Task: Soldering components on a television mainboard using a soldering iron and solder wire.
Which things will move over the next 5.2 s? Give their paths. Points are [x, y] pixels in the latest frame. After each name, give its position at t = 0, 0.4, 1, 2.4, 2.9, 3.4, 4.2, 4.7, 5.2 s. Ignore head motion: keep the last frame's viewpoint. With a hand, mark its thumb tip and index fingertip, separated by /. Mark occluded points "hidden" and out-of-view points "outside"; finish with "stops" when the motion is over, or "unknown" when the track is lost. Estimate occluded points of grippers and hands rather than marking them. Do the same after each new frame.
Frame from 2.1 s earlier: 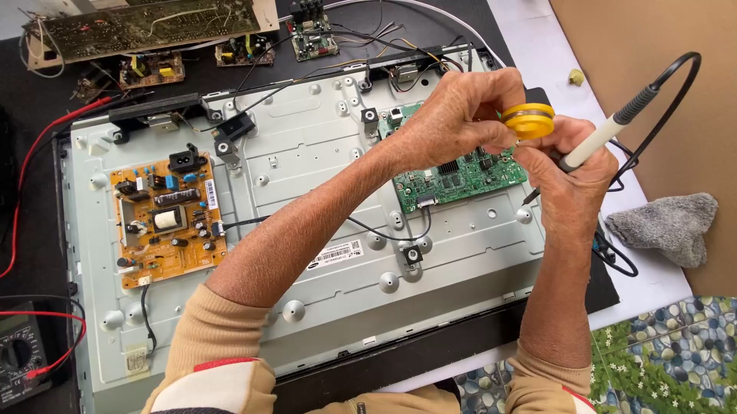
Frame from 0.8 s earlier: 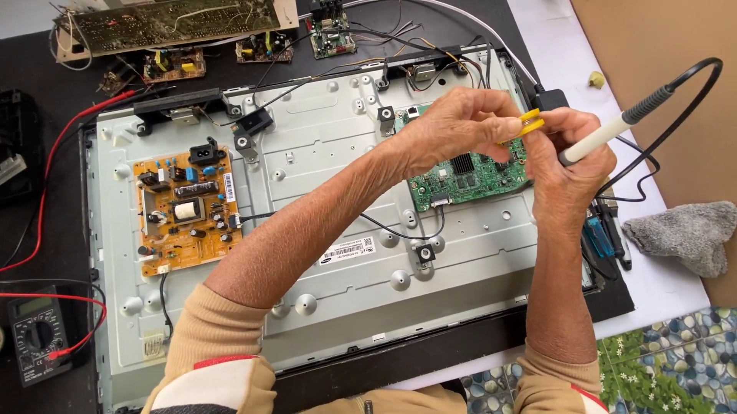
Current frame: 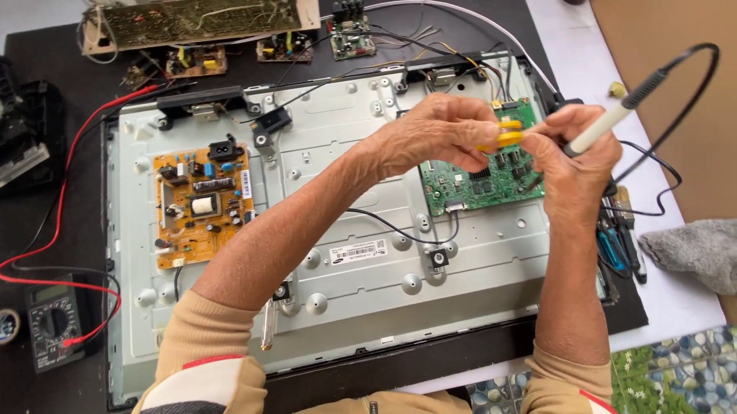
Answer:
white and grey soldering iron: [593, 133] [611, 131] [641, 162] [552, 186] [550, 187] [546, 188] stops
yellow solder wire spool: [508, 132] [489, 130] [463, 138] hidden hidden hidden hidden hidden hidden
left hand: [500, 135]/[496, 146] [487, 125]/[480, 140] [470, 127]/[459, 141] [491, 130]/[464, 146] [490, 129]/[464, 147] [483, 124]/[462, 142] [489, 124]/[466, 141] stops
right hand: [518, 131]/[550, 123] [556, 114]/[559, 111] [651, 146]/[581, 144] [512, 162]/[529, 156] [508, 164]/[526, 158] [503, 166]/[521, 158] stops

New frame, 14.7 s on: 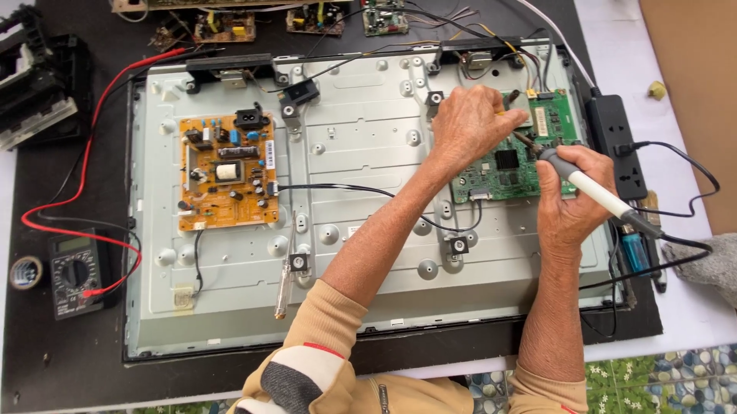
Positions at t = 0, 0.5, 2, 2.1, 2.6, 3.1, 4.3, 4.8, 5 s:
white and grey soldering iron: [585, 183] [584, 183] [589, 185] [590, 186] [602, 191] stops
yellow solder wire spool: hidden hidden [502, 114] [502, 115] [498, 124] [495, 133] stops
left hand: [516, 116]/[491, 131] [517, 112]/[496, 129] [515, 118]/[491, 128] [513, 121]/[489, 128] [519, 126]/[494, 131] [514, 133]/[481, 145] [517, 133]/[491, 148] stops
right hand: [545, 157]/[562, 151] [543, 156]/[559, 151] [550, 157]/[565, 152] [549, 158]/[566, 153] [564, 160]/[577, 158] stops

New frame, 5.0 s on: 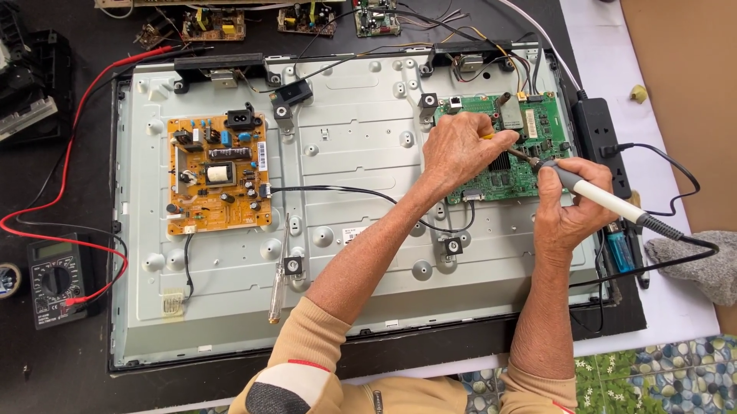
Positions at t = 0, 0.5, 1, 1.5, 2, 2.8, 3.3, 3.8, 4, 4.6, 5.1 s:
white and grey soldering iron: [590, 191] [595, 193] [591, 191] [595, 190] [597, 188] [600, 186] [605, 191] stops

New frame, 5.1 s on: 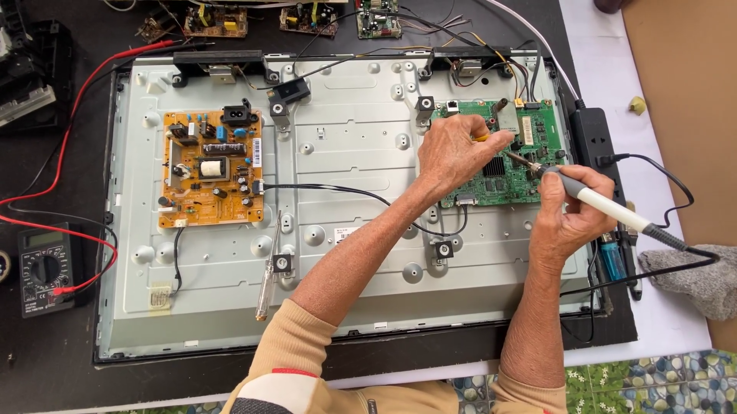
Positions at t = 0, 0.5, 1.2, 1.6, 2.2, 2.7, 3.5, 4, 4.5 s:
white and grey soldering iron: [594, 199] [593, 199] [579, 194] [572, 191] [578, 194] stops
yellow solder wire spool: [481, 136] [505, 124] stops
left hand: [504, 137]/[478, 152] [518, 129]/[495, 141] [529, 129]/[498, 145] stops
right hand: [554, 171]/[563, 172] [555, 169]/[566, 167] [542, 163]/[560, 159] [537, 163]/[555, 159] [543, 162]/[560, 160] stops

